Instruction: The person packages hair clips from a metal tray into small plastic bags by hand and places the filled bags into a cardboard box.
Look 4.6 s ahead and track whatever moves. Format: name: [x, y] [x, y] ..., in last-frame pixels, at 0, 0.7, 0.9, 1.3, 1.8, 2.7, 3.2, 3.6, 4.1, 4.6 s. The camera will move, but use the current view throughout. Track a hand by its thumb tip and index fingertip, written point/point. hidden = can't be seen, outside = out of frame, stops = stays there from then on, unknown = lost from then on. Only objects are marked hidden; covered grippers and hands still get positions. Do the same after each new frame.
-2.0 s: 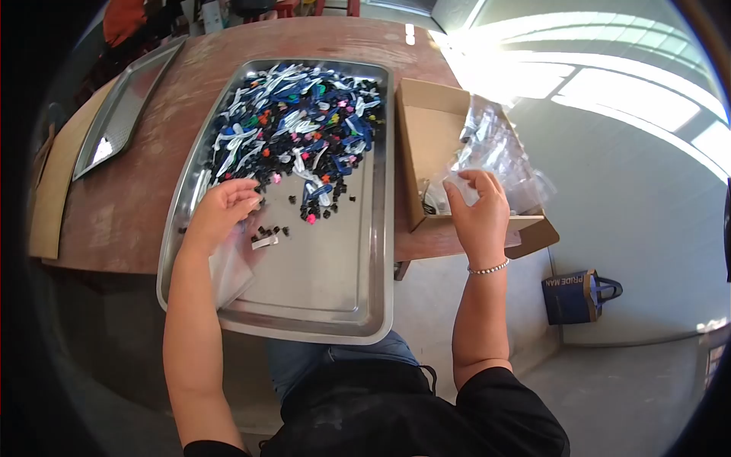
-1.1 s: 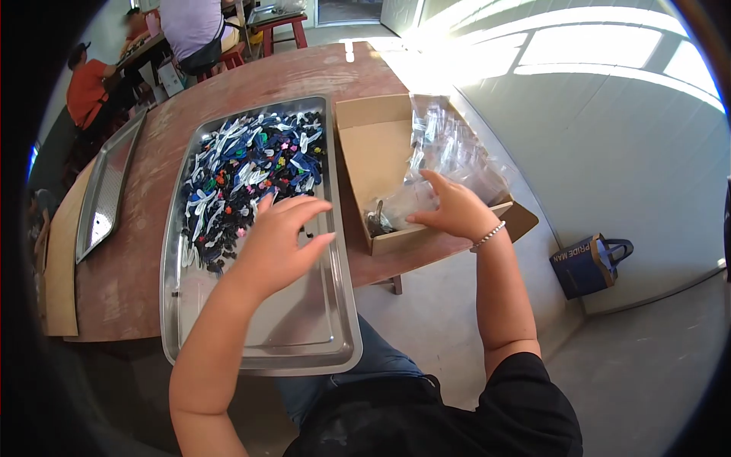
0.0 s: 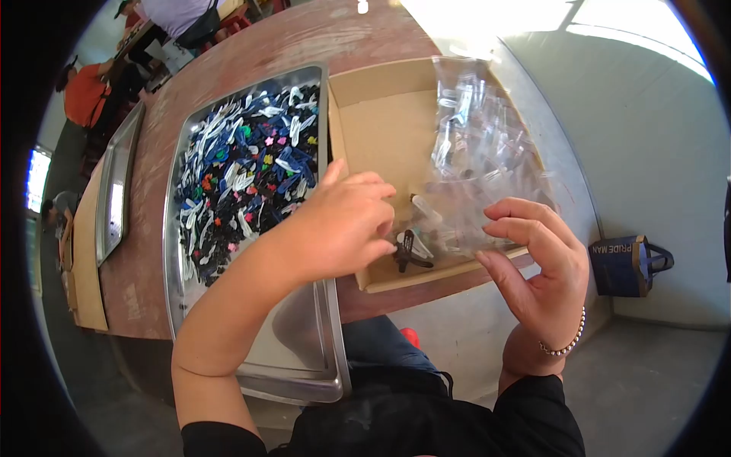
clear plastic zip bag: [457, 217] [377, 271] [377, 271] hidden hidden hidden hidden hidden hidden hidden
clear plastic zip bag: hidden hidden hidden [215, 348] [211, 346] [183, 257] [192, 260] [198, 255] [187, 262] [172, 227]
left hand: [378, 253]/[368, 242] [168, 267]/[175, 260] [167, 283]/[172, 273] [192, 309]/[196, 299] [196, 310]/[207, 308] [184, 253]/[193, 252] [203, 268]/[203, 248] [211, 278]/[204, 244] [210, 293]/[213, 268] [187, 249]/[186, 236]
right hand: [483, 255]/[498, 231] [305, 375]/[279, 361] [256, 363]/[239, 352] [218, 337]/[212, 330] [216, 335]/[213, 336] [188, 241]/[169, 241] [185, 254]/[177, 251] [201, 274]/[193, 271] [184, 293]/[173, 281] [233, 278]/[217, 247]

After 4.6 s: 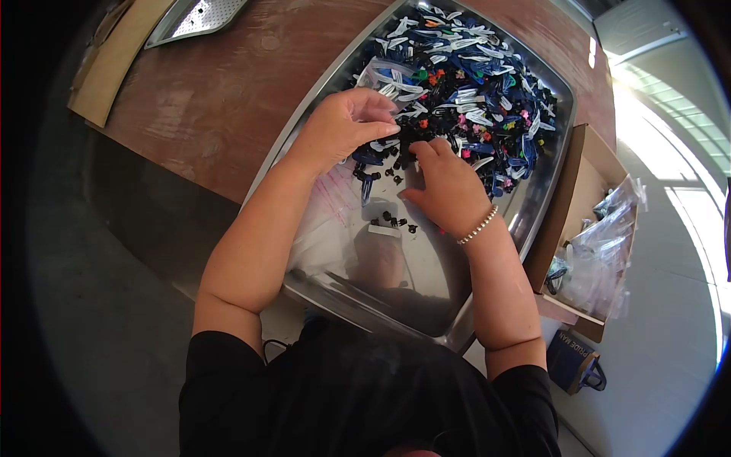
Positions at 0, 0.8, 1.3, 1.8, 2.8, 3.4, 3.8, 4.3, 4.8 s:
clear plastic zip bag: [386, 87] [388, 87] [394, 100] [400, 128] [377, 81] [409, 109] [356, 66] [367, 72] [383, 81]
black hair clip: hidden [409, 171] [429, 151] [418, 135] hidden hidden hidden hidden hidden
black hair clip: hidden hidden hidden hidden [392, 163] [402, 169] [400, 170] [412, 134] [416, 140]
left hand: [393, 129]/[392, 111] [395, 132]/[395, 114] [392, 136]/[394, 115] [406, 164]/[412, 138] [392, 126]/[395, 111] [407, 162]/[416, 141] [381, 106]/[384, 98] [389, 118]/[390, 107] [393, 127]/[394, 112]
right hand: [410, 195]/[415, 152] [403, 187]/[412, 160] [415, 167]/[415, 152] [434, 135]/[431, 114] [399, 170]/[394, 158] [456, 122]/[461, 108] [416, 176]/[405, 165] [419, 140]/[420, 129] [420, 148]/[422, 136]

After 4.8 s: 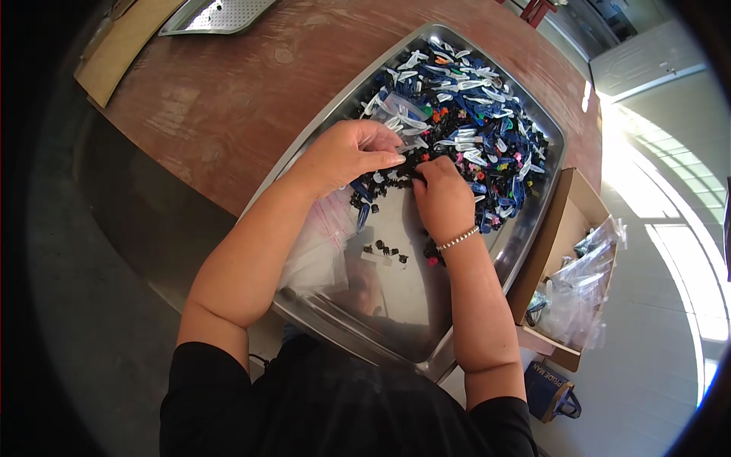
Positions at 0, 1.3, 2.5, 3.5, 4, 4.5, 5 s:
clear plastic zip bag: [400, 118] [466, 164] [564, 273] stops
clear plastic zip bag: hidden hidden hidden [329, 230] [392, 215] [404, 206] [409, 201]
left hand: [399, 161]/[400, 146] [414, 212]/[430, 192] [403, 156]/[406, 155] [407, 182]/[411, 175] [407, 163]/[409, 178] [402, 186]/[403, 189] [402, 184]/[401, 185]
right hand: [418, 182]/[421, 171] [467, 179]/[475, 175] [370, 280]/[362, 260] [333, 266]/[328, 256] [418, 209]/[417, 214] [446, 198]/[428, 175] [427, 190]/[442, 160]

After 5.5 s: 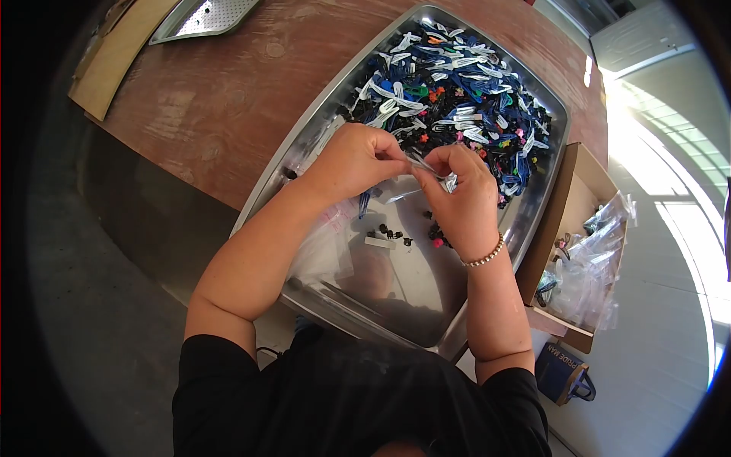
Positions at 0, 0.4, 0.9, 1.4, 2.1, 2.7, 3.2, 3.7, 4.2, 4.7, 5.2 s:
clear plastic zip bag: [409, 183] [412, 188] [404, 180] [393, 185] [393, 181] [395, 127] [398, 134] [398, 133] [398, 155] [407, 145] [397, 121]
black hair clip: hidden hidden hidden hidden hidden hidden [401, 177] [401, 179] [423, 165] hidden hidden
left hand: [400, 168]/[400, 168] [406, 172]/[404, 170] [402, 175]/[397, 170] [395, 181]/[406, 168] [388, 209]/[407, 182] [375, 146]/[375, 125] [378, 152]/[381, 128] [378, 152]/[380, 129] [387, 165]/[399, 139] [392, 158]/[396, 134] [384, 135]/[380, 117]
right hand: [419, 176]/[432, 157] [422, 172]/[432, 167] [420, 171]/[421, 158] [405, 193]/[400, 170] [403, 215]/[395, 195] [387, 202]/[399, 158] [393, 187]/[400, 161] [396, 184]/[399, 172] [418, 176]/[422, 154] [443, 161]/[444, 150] [375, 213]/[363, 196]

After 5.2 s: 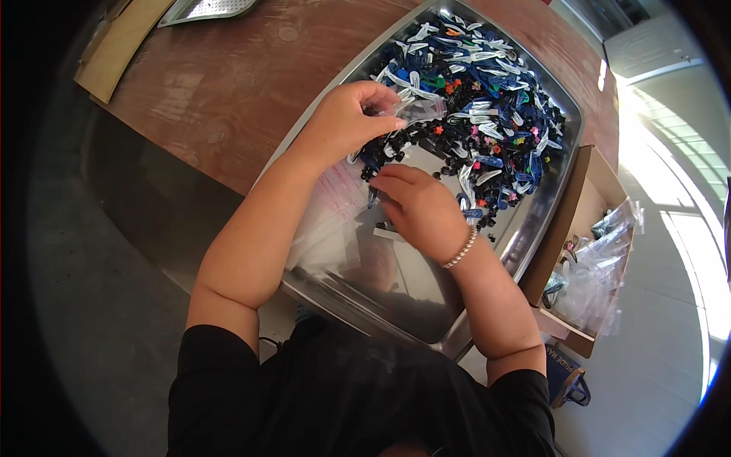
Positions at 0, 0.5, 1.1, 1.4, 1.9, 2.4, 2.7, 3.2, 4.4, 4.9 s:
clear plastic zip bag: [413, 111] [418, 110] [415, 111] [416, 113] [416, 146] [436, 153] [434, 135] [441, 137] [585, 268] hidden
blue hair clip: [373, 194] [373, 194] [370, 196] [412, 172] [428, 153] hidden hidden hidden hidden hidden
left hand: [400, 124]/[395, 106] [403, 127]/[398, 108] [403, 126]/[397, 108] [398, 124]/[397, 105] [404, 160]/[419, 133] [414, 167]/[425, 144] [414, 138]/[446, 131] [430, 144]/[452, 157] [428, 163]/[437, 151] [415, 122]/[416, 122]
right hand: [387, 204]/[375, 186] [392, 175]/[385, 157] [388, 195]/[377, 184] [411, 186]/[401, 174] [447, 164]/[448, 149] [473, 144]/[475, 129] [474, 160]/[482, 112] [459, 150]/[466, 135] [600, 259]/[594, 278] [355, 241]/[340, 220]

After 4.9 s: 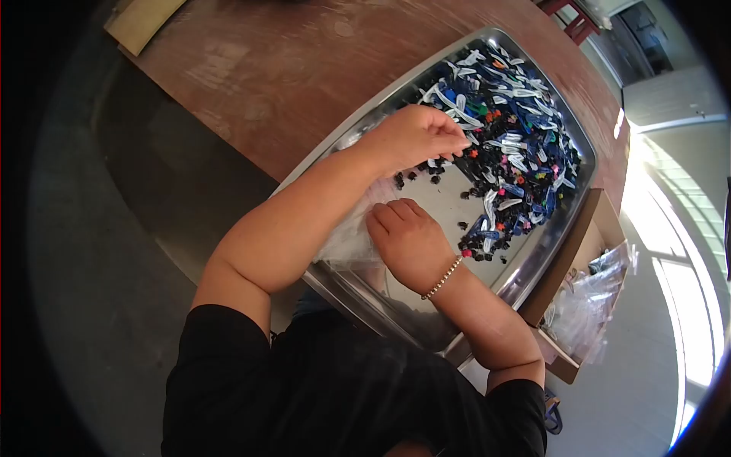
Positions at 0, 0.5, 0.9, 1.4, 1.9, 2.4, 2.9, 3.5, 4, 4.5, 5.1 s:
clear plastic zip bag: [360, 219] [365, 218] [371, 219] [458, 180] [470, 175] [471, 181] [460, 177] [446, 182] [455, 187] [463, 188] [459, 128]
left hand: [465, 144]/[462, 144] [465, 152]/[462, 150] [467, 156]/[459, 156] [460, 180]/[460, 184] [458, 185]/[453, 181] [455, 183]/[456, 179] [448, 177]/[447, 173] [449, 175]/[457, 171] [433, 203]/[473, 176] [437, 206]/[465, 192] [432, 140]/[440, 114]
right hand: [385, 244]/[373, 222] [375, 236]/[363, 221] [398, 248]/[388, 240] [501, 189]/[487, 171] [497, 178]/[511, 153] [484, 182]/[489, 182] [472, 191]/[473, 174] [462, 203]/[457, 176] [441, 230]/[438, 195] [441, 230]/[440, 190] [488, 170]/[492, 155]

